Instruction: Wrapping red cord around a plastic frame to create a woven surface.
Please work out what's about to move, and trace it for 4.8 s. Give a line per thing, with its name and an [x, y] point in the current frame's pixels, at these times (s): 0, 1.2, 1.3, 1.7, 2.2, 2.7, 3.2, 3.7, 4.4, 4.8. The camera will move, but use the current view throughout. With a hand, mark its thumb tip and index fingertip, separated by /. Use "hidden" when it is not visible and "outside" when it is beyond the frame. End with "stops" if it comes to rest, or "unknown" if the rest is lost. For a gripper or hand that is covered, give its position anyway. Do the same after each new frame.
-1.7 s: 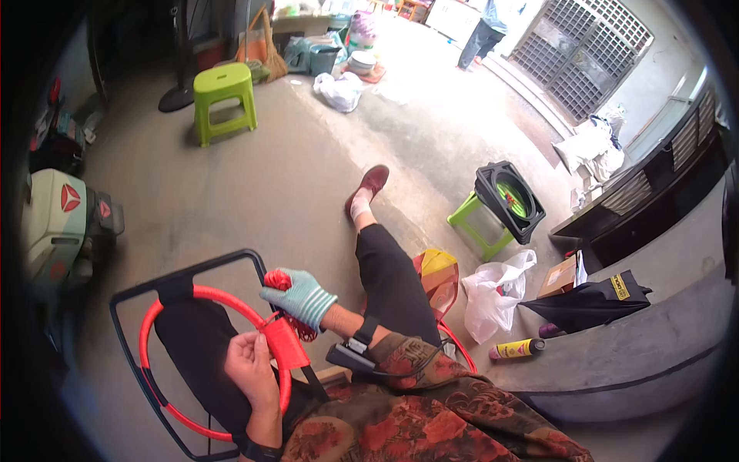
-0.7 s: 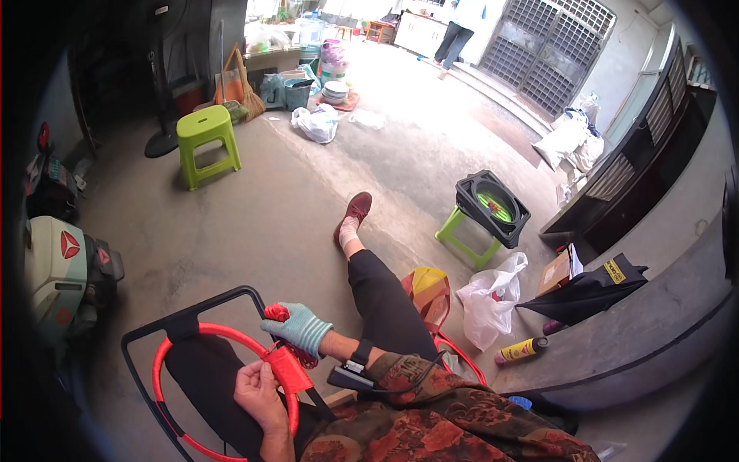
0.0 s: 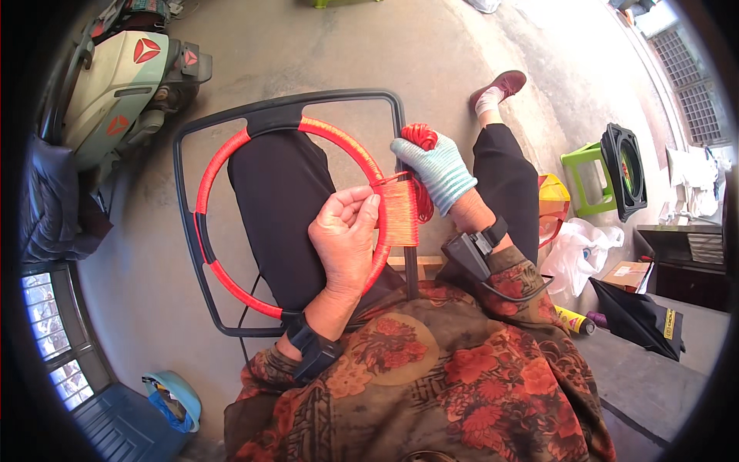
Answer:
black plastic frame with red ring: [293, 215] [296, 214] [295, 212] [295, 212] [297, 210] [296, 211] [294, 210] [295, 208] [225, 250] [281, 217]
bundle of red cord: [420, 165] [432, 171] [441, 177] [437, 197] [428, 197] [453, 193] [457, 183] [514, 179] [475, 255] [502, 199]
left hand: [374, 196]/[371, 190] [373, 189]/[367, 184] [370, 187]/[366, 181] [367, 184]/[368, 178] [365, 182]/[366, 180] [366, 185]/[369, 184] [378, 186]/[378, 186] [375, 181]/[385, 179] [209, 290]/[266, 260] [368, 193]/[377, 189]
right hand: [394, 142]/[400, 154] [406, 136]/[406, 152] [414, 147]/[413, 163] [406, 185]/[410, 194] [396, 184]/[399, 188] [430, 176]/[427, 182] [470, 131]/[459, 156] [543, 135]/[513, 132] [493, 266]/[448, 277] [516, 159]/[497, 158]

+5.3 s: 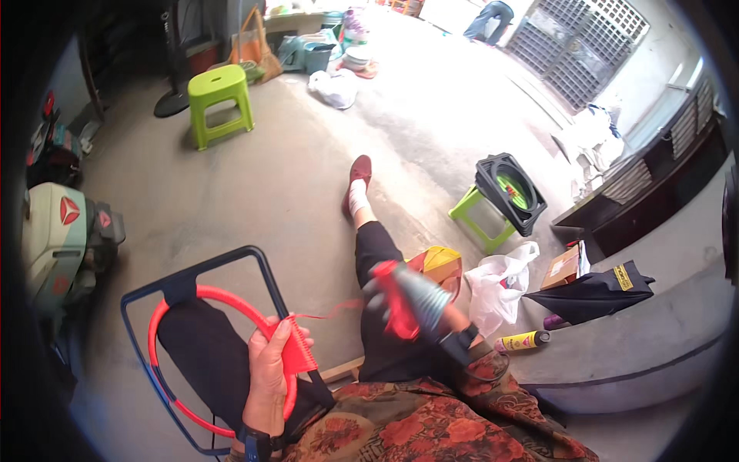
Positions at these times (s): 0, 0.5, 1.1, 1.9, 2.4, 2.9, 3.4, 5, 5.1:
bundle of red cord: [395, 300] [275, 301] [273, 288] [399, 276] [337, 322] [323, 305] [418, 263] [247, 289] [246, 290]
left hand: [284, 320]/[290, 318] [289, 324]/[288, 326] [289, 318]/[289, 312] [282, 319]/[282, 321] [278, 322]/[272, 311] [275, 319]/[273, 320] [276, 316]/[277, 319] [277, 320]/[273, 299] [277, 320]/[274, 300]
right hand: [388, 273]/[375, 280] [284, 262]/[267, 295] [262, 293]/[260, 268] [403, 243]/[397, 246] [308, 315]/[310, 320] [306, 276]/[312, 295] [452, 234]/[431, 236] [304, 271]/[298, 262] [300, 270]/[293, 266]

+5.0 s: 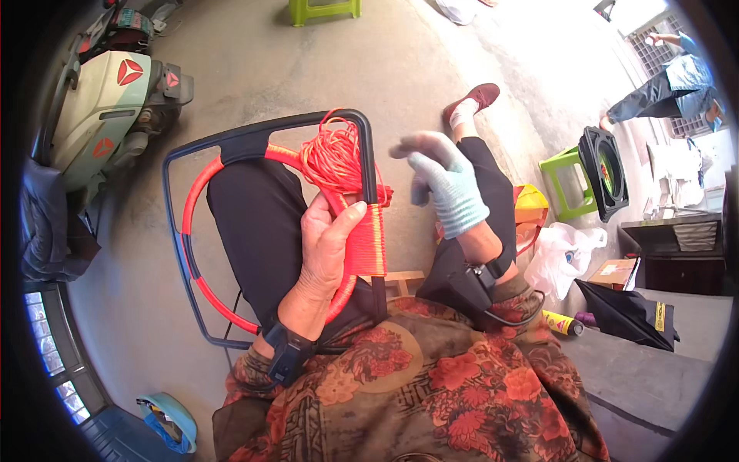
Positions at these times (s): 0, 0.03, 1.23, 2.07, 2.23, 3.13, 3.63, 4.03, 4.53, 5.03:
bundle of red cord: [336, 159] [334, 161] [426, 150] [445, 220] [423, 243] [395, 249] [356, 173] [422, 181] [463, 206] [428, 213]
left hand: [361, 204]/[363, 180] [361, 205]/[363, 181] [371, 212]/[365, 199] [368, 206]/[360, 198] [370, 204]/[363, 199] [348, 193]/[342, 180] [356, 195]/[345, 179] [364, 201]/[356, 184] [356, 198]/[353, 196] [362, 200]/[360, 192]
right hand: [404, 160]/[399, 149] [403, 157]/[393, 150] [461, 163]/[444, 154] [423, 211]/[428, 221] [387, 264]/[400, 254] [368, 228]/[359, 226] [342, 194]/[369, 129] [449, 193]/[448, 177] [471, 178]/[454, 162] [447, 157]/[430, 171]

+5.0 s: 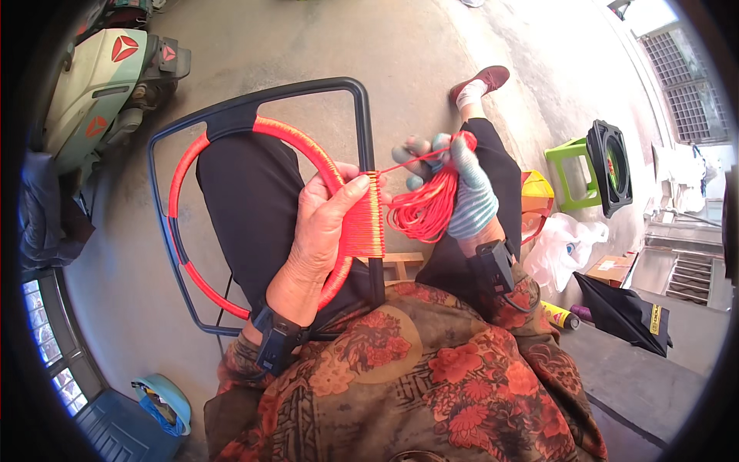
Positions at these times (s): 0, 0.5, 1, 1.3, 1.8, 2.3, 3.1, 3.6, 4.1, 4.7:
bundle of red cord: [435, 196] [472, 169] [393, 105] [334, 117] [537, 180] [421, 184] [429, 243] [357, 136] [488, 185] [434, 198]
left hand: [364, 179]/[362, 171] [363, 176]/[365, 173] [366, 168]/[338, 140] [370, 170]/[369, 146] [369, 177]/[366, 162] [369, 176]/[363, 155] [363, 170]/[359, 162] [365, 172]/[355, 150] [365, 173]/[367, 173] [363, 166]/[360, 160]
right hand: [459, 137]/[439, 151] [490, 115]/[464, 132] [360, 161]/[342, 145] [397, 140]/[408, 120] [575, 142]/[550, 129] [409, 167]/[398, 163] [433, 239]/[414, 232] [356, 155]/[357, 116] [494, 173]/[495, 164] [423, 165]/[418, 179]

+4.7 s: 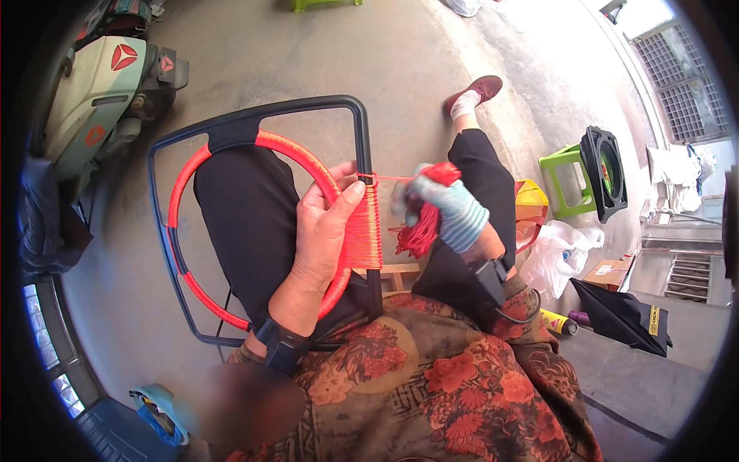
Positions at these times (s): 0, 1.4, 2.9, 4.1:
bundle of red cord: [427, 210] [351, 157] [426, 197] [357, 148]
left hand: [357, 180]/[354, 173] [361, 184]/[340, 152] [363, 182]/[364, 180] [357, 179]/[350, 163]
right hand: [416, 178]/[411, 192] [355, 151]/[351, 121] [404, 174]/[400, 165] [351, 159]/[351, 116]

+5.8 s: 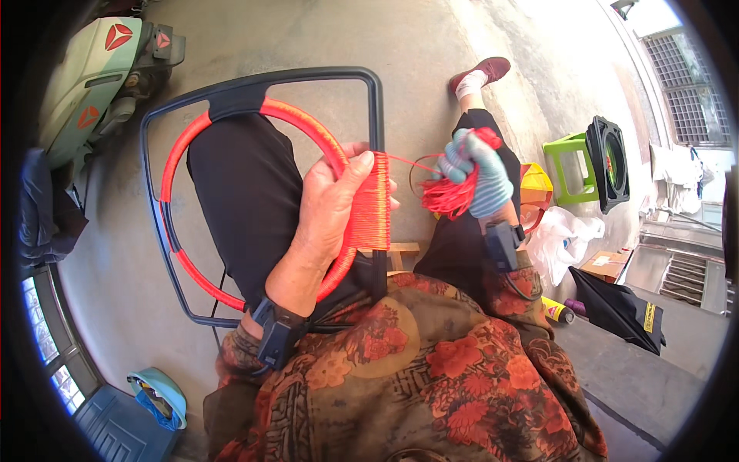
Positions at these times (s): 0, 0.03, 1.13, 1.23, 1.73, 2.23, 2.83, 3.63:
black plastic frame with red ring: [263, 203] [264, 204] [267, 199] [265, 200] [269, 201] [433, 109] [397, 166] [419, 169]
bundle of red cord: [457, 179] [457, 180] [436, 182] [445, 194] [497, 205] [509, 200] [512, 202] [507, 207]
left hand: [366, 152]/[374, 151] [367, 152]/[375, 151] [367, 155]/[375, 159] [378, 164]/[381, 165] [385, 153]/[392, 159] [553, 248]/[544, 182] [433, 219]/[403, 123] [427, 196]/[425, 171]
right hand: [476, 135]/[475, 155] [462, 139]/[467, 159] [429, 138]/[422, 153] [441, 149]/[435, 165] [507, 158]/[496, 162] [528, 157]/[519, 159] [542, 166]/[528, 160] [543, 160]/[520, 154]

